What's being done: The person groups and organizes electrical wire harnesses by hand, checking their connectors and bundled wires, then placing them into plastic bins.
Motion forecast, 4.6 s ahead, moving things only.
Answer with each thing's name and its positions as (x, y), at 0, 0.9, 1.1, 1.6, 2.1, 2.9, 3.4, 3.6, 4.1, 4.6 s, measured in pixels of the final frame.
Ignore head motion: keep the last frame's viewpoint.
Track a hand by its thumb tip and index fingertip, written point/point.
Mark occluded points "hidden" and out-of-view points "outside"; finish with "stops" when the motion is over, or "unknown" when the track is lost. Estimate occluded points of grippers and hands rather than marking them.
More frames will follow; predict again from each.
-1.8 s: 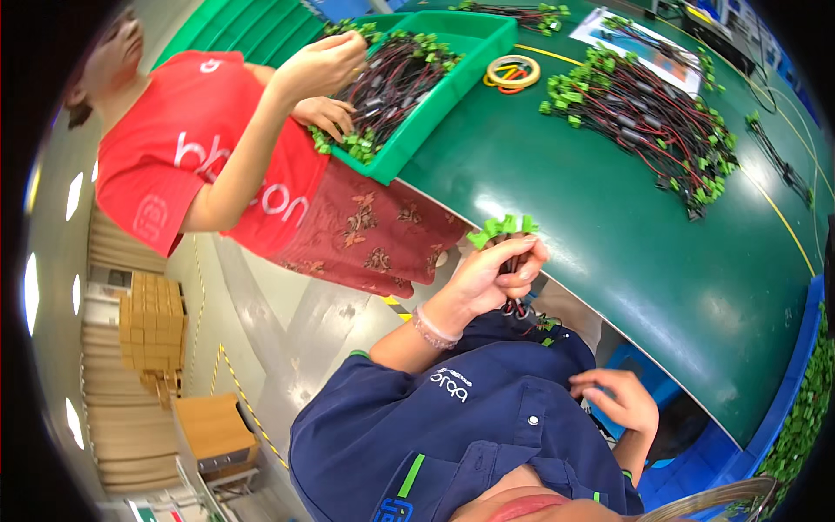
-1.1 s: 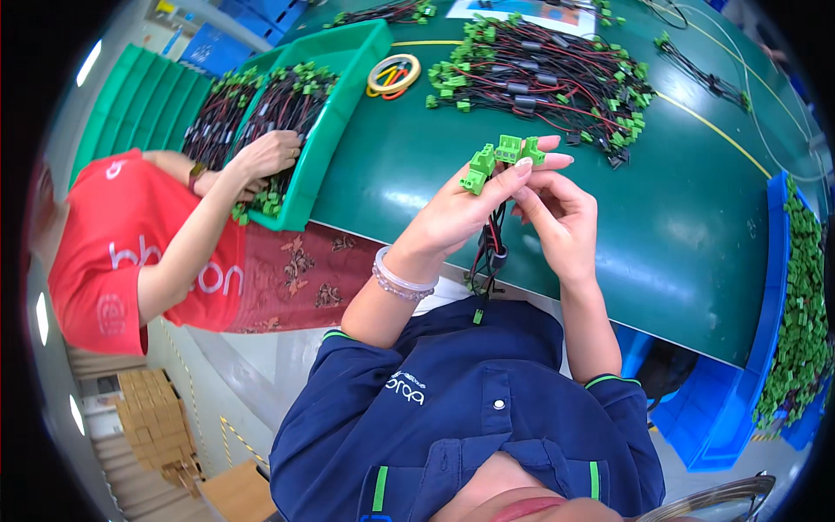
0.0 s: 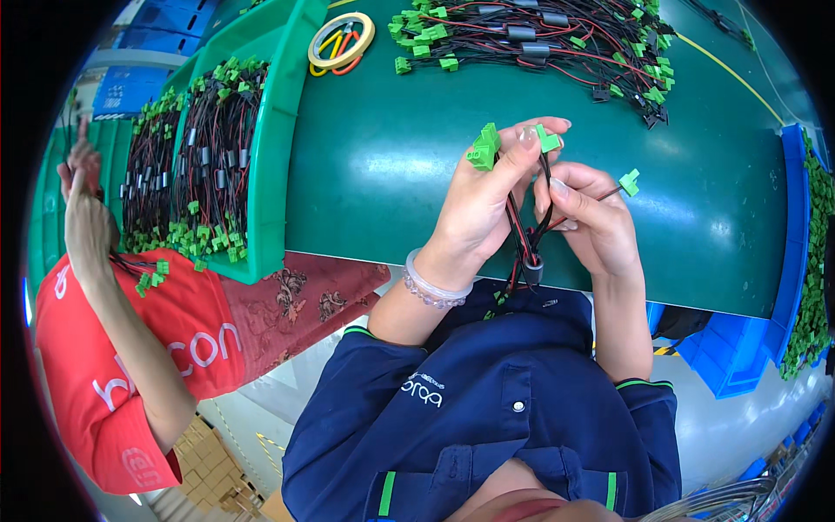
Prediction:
bundle of black and red wire harnesses with green connectors: (530, 264) (522, 270) (535, 270) (552, 270) (559, 271) (583, 235) (523, 226) (519, 219) (536, 253) (543, 268)
left hand: (514, 124)/(557, 130) (483, 117)/(567, 114) (495, 121)/(559, 128) (535, 142)/(571, 152) (528, 153)/(554, 154) (571, 240)/(592, 206) (488, 117)/(517, 149) (469, 93)/(510, 120) (538, 163)/(562, 170) (550, 203)/(600, 186)
right hand: (557, 182)/(542, 197) (522, 189)/(532, 193) (546, 179)/(535, 182) (551, 193)/(549, 188) (543, 204)/(557, 211) (566, 203)/(582, 190) (558, 221)/(518, 214) (546, 223)/(530, 202) (570, 224)/(528, 222) (592, 257)/(511, 236)

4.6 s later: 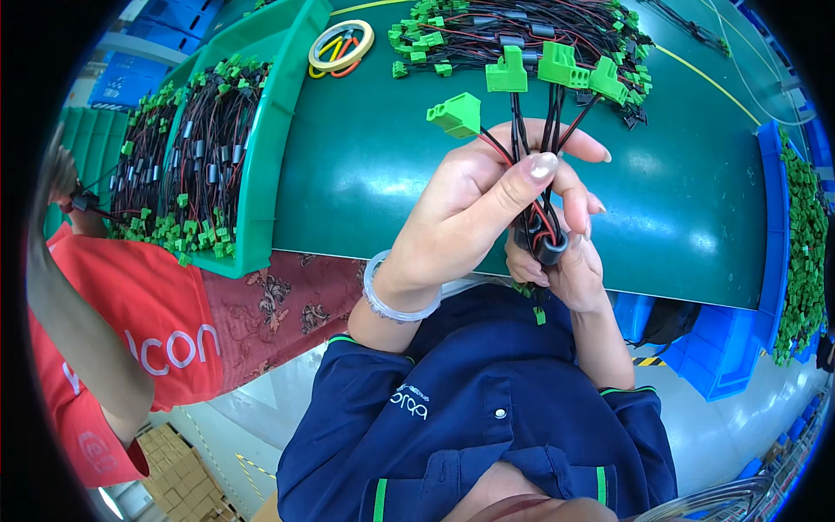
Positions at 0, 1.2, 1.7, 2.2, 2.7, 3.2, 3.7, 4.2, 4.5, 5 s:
bundle of black and red wire harnesses with green connectors: (540, 235) (469, 171) (549, 216) (532, 223) (533, 230) (544, 237) (530, 221) stops
left hand: (548, 153)/(589, 149) (456, 105)/(476, 143) (535, 139)/(562, 178) (476, 64)/(516, 90) (461, 64)/(532, 43) (476, 33)/(511, 28) (526, 73)/(536, 58) (484, 63)/(522, 57) (504, 64)/(527, 59) (495, 66)/(523, 63)
right hand: (585, 228)/(503, 219) (740, 181)/(688, 137) (590, 191)/(514, 227) (511, 250)/(525, 205) (513, 256)/(524, 210) (586, 218)/(500, 235) (557, 125)/(552, 110) (541, 109)/(538, 107) (535, 118)/(542, 123) (534, 111)/(532, 105)

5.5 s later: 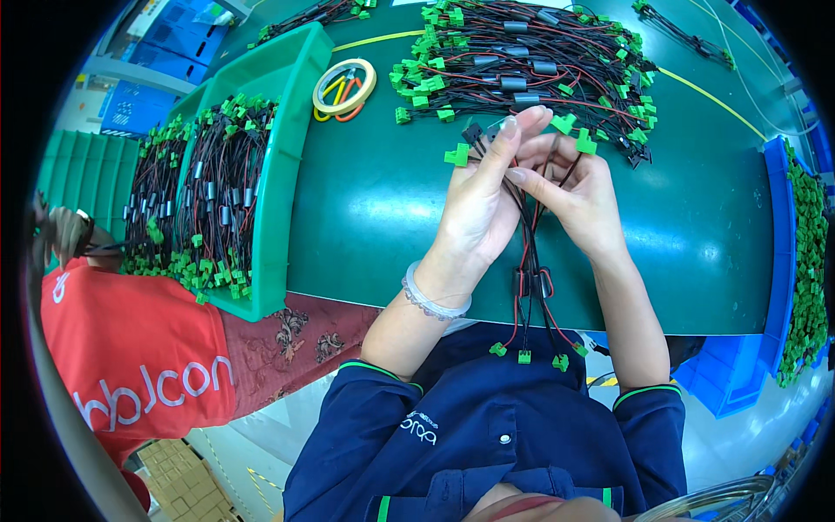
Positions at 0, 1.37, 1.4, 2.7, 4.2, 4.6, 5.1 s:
bundle of black and red wire harnesses with green connectors: (531, 279) (531, 281) (530, 281) (539, 287) (544, 287) (553, 251) (243, 165)
left hand: (510, 123)/(536, 116) (509, 135)/(527, 121) (510, 136)/(525, 121) (496, 121)/(545, 126) (526, 154)/(538, 130) (545, 188)/(557, 164) (263, 179)/(290, 161)
right hand: (518, 169)/(521, 162) (525, 178)/(525, 172) (525, 178)/(525, 172) (533, 176)/(525, 161) (543, 168)/(544, 158) (628, 121)/(607, 119) (553, 177)/(512, 174)

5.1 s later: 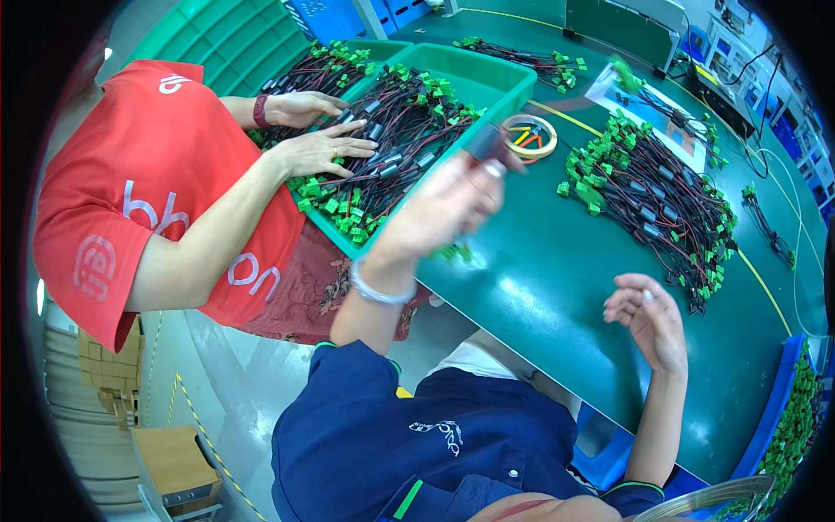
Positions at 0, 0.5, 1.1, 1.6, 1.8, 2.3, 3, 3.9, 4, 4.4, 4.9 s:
bundle of black and red wire harnesses with green connectors: (485, 144) (416, 168) hidden hidden hidden hidden hidden hidden hidden hidden hidden
left hand: (500, 167)/(515, 169) (414, 181)/(403, 162) (467, 490)/(599, 494) (499, 496)/outside (472, 476)/outside (502, 390)/outside outside unknown
right hand: (652, 288)/(624, 275) (640, 321)/(618, 308) (654, 501)/(666, 477) outside outside outside unknown

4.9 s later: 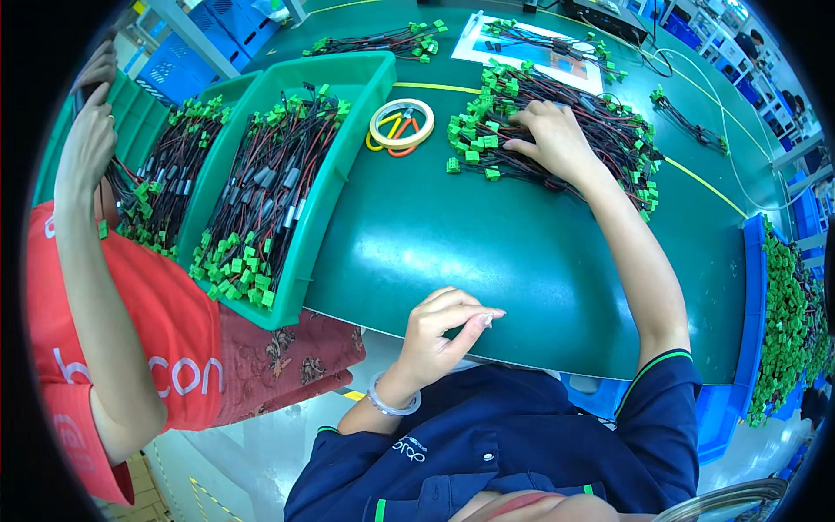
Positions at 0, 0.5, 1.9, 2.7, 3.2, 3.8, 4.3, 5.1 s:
bundle of black and red wire harnesses with green connectors: (548, 136) (625, 118) (667, 117) (759, 202) (754, 252) (766, 293) (723, 443) (561, 292)
left hand: (485, 317)/(497, 314) (473, 302)/(483, 303) (466, 296)/(475, 298) (465, 295)/(474, 297) (465, 291)/(473, 293) (464, 295)/(473, 293) (434, 244)/(474, 255) (580, 233)/(584, 220)
right hand: (516, 140)/(520, 115) (645, 57)/(630, 59) (705, 64)/(685, 52) (818, 201)/(814, 177) (811, 230)/(805, 197) unknown

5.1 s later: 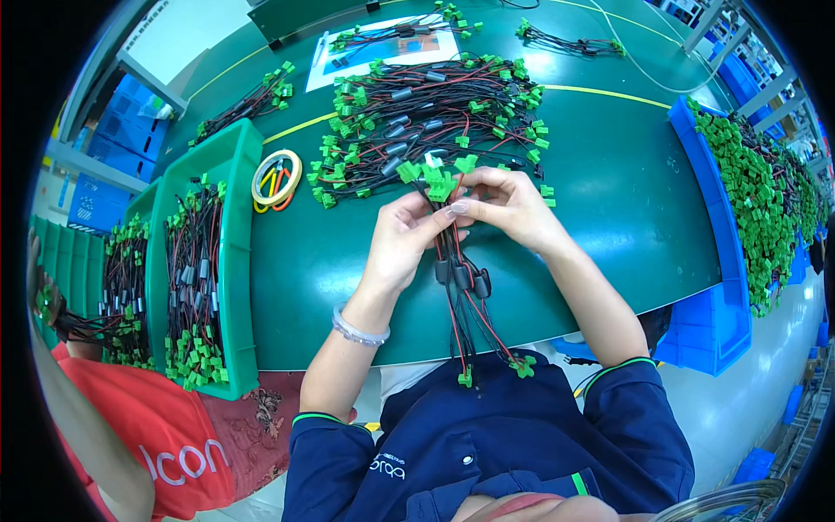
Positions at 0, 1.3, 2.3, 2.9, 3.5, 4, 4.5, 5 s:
left hand: (454, 209)/(459, 193) (428, 196)/(450, 185) (424, 188)/(458, 175) (430, 200)/(458, 180) (425, 192)/(444, 186) (437, 200)/(442, 181) (428, 196)/(439, 183) (439, 204)/(445, 181)
right hand: (460, 206)/(454, 189) (456, 207)/(454, 201) (459, 206)/(450, 209) (451, 213)/(450, 211) (455, 213)/(444, 208) (486, 174)/(469, 181) (465, 200)/(456, 205) (460, 201)/(459, 204)

